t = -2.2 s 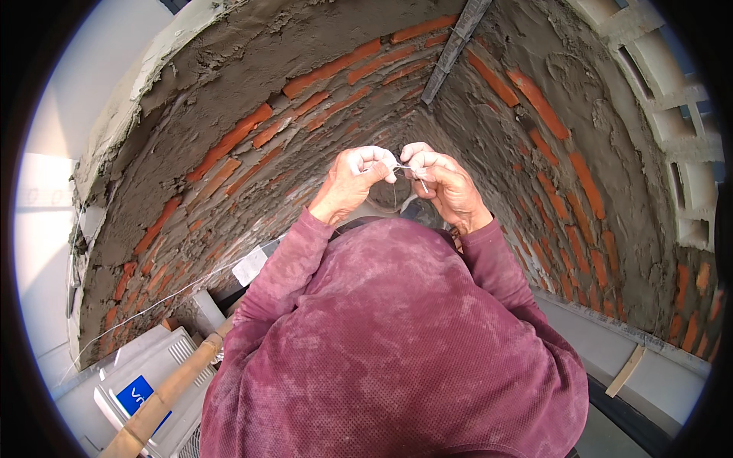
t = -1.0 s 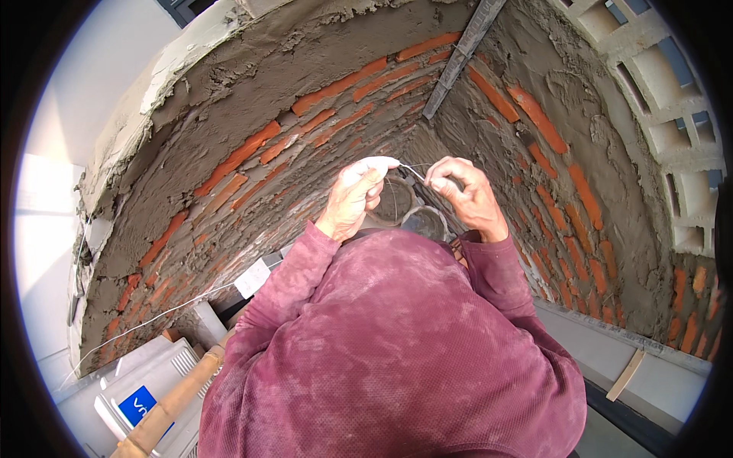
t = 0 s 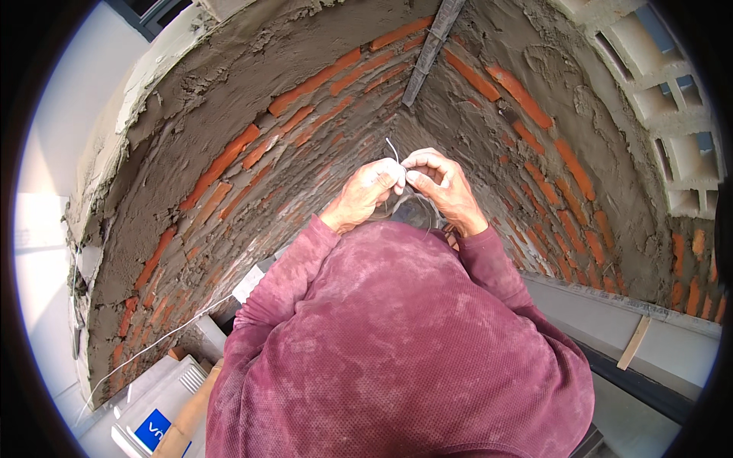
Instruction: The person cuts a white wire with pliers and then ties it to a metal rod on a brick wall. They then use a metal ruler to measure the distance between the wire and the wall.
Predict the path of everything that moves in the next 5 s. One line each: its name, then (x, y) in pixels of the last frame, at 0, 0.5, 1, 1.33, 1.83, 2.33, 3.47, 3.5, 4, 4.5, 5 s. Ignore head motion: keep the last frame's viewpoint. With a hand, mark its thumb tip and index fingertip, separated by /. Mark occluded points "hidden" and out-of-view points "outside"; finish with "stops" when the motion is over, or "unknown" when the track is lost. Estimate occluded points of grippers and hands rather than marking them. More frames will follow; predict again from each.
white string: (396, 155) (403, 173) (403, 176) (403, 174) (417, 187) (408, 189) (472, 208) (475, 209) (469, 217) (446, 190) (418, 207)
thin metal tie wire: hidden hidden hidden hidden (391, 198) (380, 171) (489, 120) (493, 130) (519, 163) (467, 174) (434, 181)
left hand: (397, 170)/(400, 188) (397, 173)/(399, 182) (395, 173)/(399, 177) (398, 174)/(400, 180) (394, 180)/(388, 184) (389, 199)/(390, 206) (475, 179)/(453, 188) (479, 183)/(455, 191) (480, 186)/(458, 187) (456, 181)/(446, 174) (424, 181)/(422, 177)
right hand: (410, 174)/(406, 170) (413, 175)/(412, 174) (414, 173)/(416, 169) (415, 182)/(415, 174) (445, 187)/(443, 190) (450, 170)/(448, 182) (487, 194)/(485, 178) (490, 195)/(488, 178) (491, 189)/(491, 176) (471, 184)/(473, 176) (440, 183)/(442, 180)

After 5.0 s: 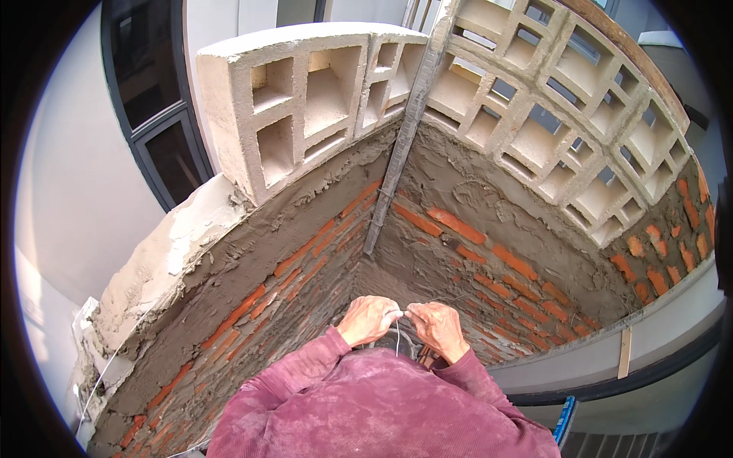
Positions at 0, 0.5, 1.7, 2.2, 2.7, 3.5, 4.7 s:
white string: (397, 335) (404, 308) (409, 337) (436, 309) (434, 304) hidden (433, 278)
thin metal tie wire: (405, 314) (419, 292) (441, 295) (462, 270) (442, 286) (426, 287) (473, 267)
left hand: (398, 315)/(395, 313) (403, 297)/(401, 295) (433, 288)/(431, 306) (440, 294)/(436, 297) (439, 286)/(432, 299) (423, 289)/(421, 290) (435, 268)/(429, 288)
right hand: (410, 314)/(411, 311) (431, 297)/(427, 277) (445, 301)/(443, 293) (448, 297)/(442, 294) (450, 291)/(443, 287) (436, 290)/(429, 286) (455, 272)/(458, 266)

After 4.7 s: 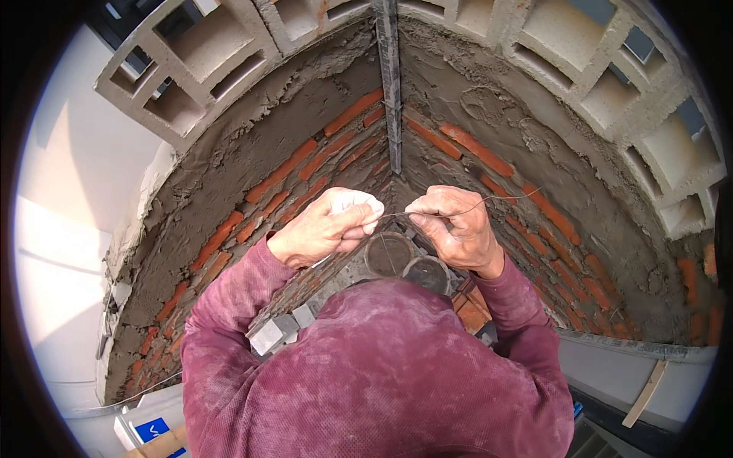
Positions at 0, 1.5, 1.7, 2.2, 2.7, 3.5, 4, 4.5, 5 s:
white string: (372, 220) hidden hidden (307, 204) hidden hidden hidden hidden hidden
thin metal tie wire: (441, 213) (362, 214) (352, 201) (362, 194) (347, 209) (340, 190) (339, 197) (350, 212) (351, 189)
left hand: (376, 207)/(365, 233) (333, 224)/(331, 235) (328, 216)/(315, 204) (328, 212)/(325, 208) (311, 215)/(309, 241) (305, 205)/(292, 203) (303, 217)/(288, 209) (297, 224)/(296, 238) (302, 205)/(293, 211)
right hand: (412, 216)/(413, 208) (383, 211)/(378, 209) (376, 197)/(371, 200) (375, 189)/(373, 190) (356, 205)/(354, 197) (354, 185)/(354, 188) (349, 187)/(354, 196) (350, 212)/(352, 209) (363, 187)/(358, 188)

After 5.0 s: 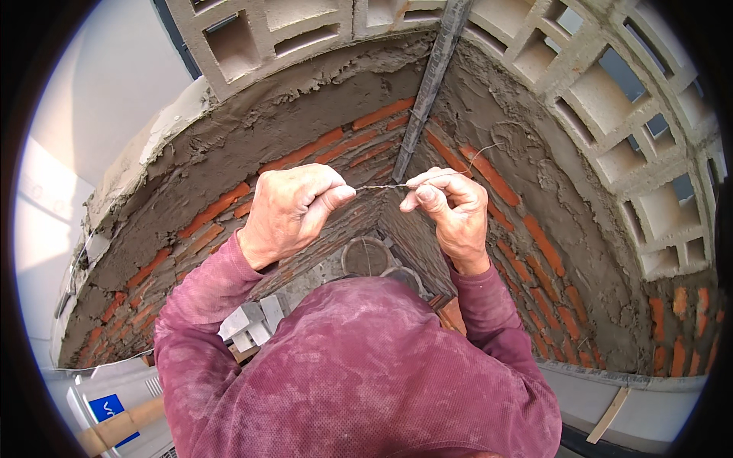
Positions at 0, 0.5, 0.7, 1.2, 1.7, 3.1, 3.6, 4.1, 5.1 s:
white string: hidden (369, 205) (364, 204) hidden hidden hidden (261, 296) outside (179, 64)
thin metal tie wire: (405, 185) (413, 180) (412, 181) (436, 229) (423, 174) (477, 178) (508, 37) outside outside
left hand: (349, 190)/(336, 194) (366, 210)/(362, 209) (363, 212)/(358, 210) (383, 253)/(372, 279) (370, 218)/(375, 197) (423, 219)/(419, 242) (432, 8)/(474, 6) outside outside
right hand: (419, 186)/(410, 186) (442, 172)/(420, 168) (439, 179)/(421, 176) (456, 211)/(446, 210) (443, 162)/(432, 170) (508, 171)/(500, 174) (544, 37)/(516, 36) outside outside

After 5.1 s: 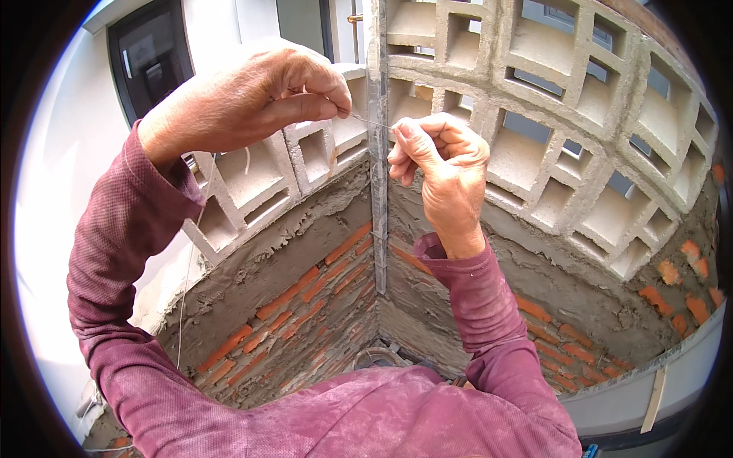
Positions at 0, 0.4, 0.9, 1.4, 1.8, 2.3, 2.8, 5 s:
white string: (189, 269) (210, 305) (255, 313) (237, 250) (241, 151) (252, 93) (260, 65) hidden
thin metal tie wire: (384, 125) (424, 128) (467, 129) (447, 105) (329, 36) (329, 57) (323, 57) hidden
left hand: (332, 115)/(337, 108) (375, 109)/(381, 100) (415, 113)/(419, 105) (390, 90)/(395, 88) (301, 25)/(304, 29) (308, 47)/(314, 51) (313, 52)/(312, 53) (358, 68)/(366, 66)
right hand: (403, 124)/(397, 134) (451, 131)/(440, 138) (495, 138)/(484, 144) (476, 111)/(467, 104) (416, 216)/(408, 211) (420, 351)/(415, 352) (417, 368)/(416, 365) (436, 179)/(429, 174)

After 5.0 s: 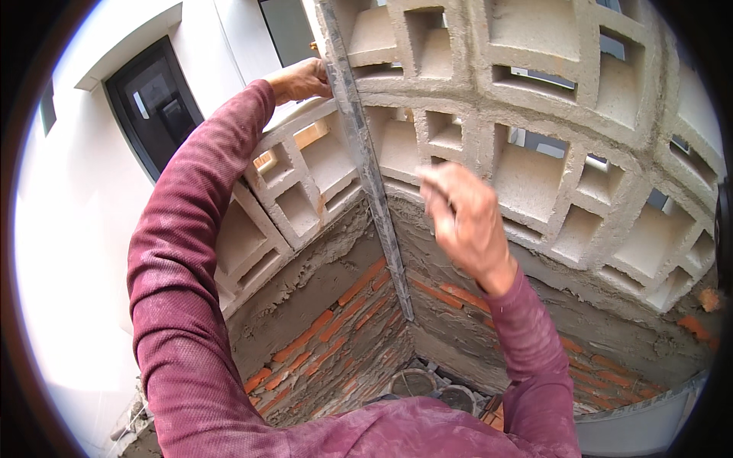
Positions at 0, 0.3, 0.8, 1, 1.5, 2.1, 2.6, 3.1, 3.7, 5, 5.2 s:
white string: hidden hidden hidden hidden hidden hidden hidden (128, 257) (141, 245) hidden hidden
thin metal tie wire: hidden (374, 76) (375, 80) (376, 75) (381, 74) (400, 82) (386, 78) (422, 76) hidden hidden hidden
left hand: (336, 98)/(346, 92) (344, 93)/(354, 90) (351, 91)/(361, 89) (352, 90)/(360, 85) (346, 90)/(350, 84) (343, 91)/(351, 89) (366, 71)/(349, 66) (414, 78)/(405, 70) (396, 97)/(389, 86) (387, 126)/(366, 96) (386, 128)/(365, 97)
right hand: (431, 221)/(424, 214) (386, 79)/(391, 83) (387, 89)/(387, 87) (389, 85)/(387, 81) (404, 86)/(400, 80) (438, 89)/(445, 84) (428, 89)/(439, 82) (434, 74)/(446, 69) (383, 84)/(403, 80) (387, 73)/(398, 67) (387, 72)/(399, 68)

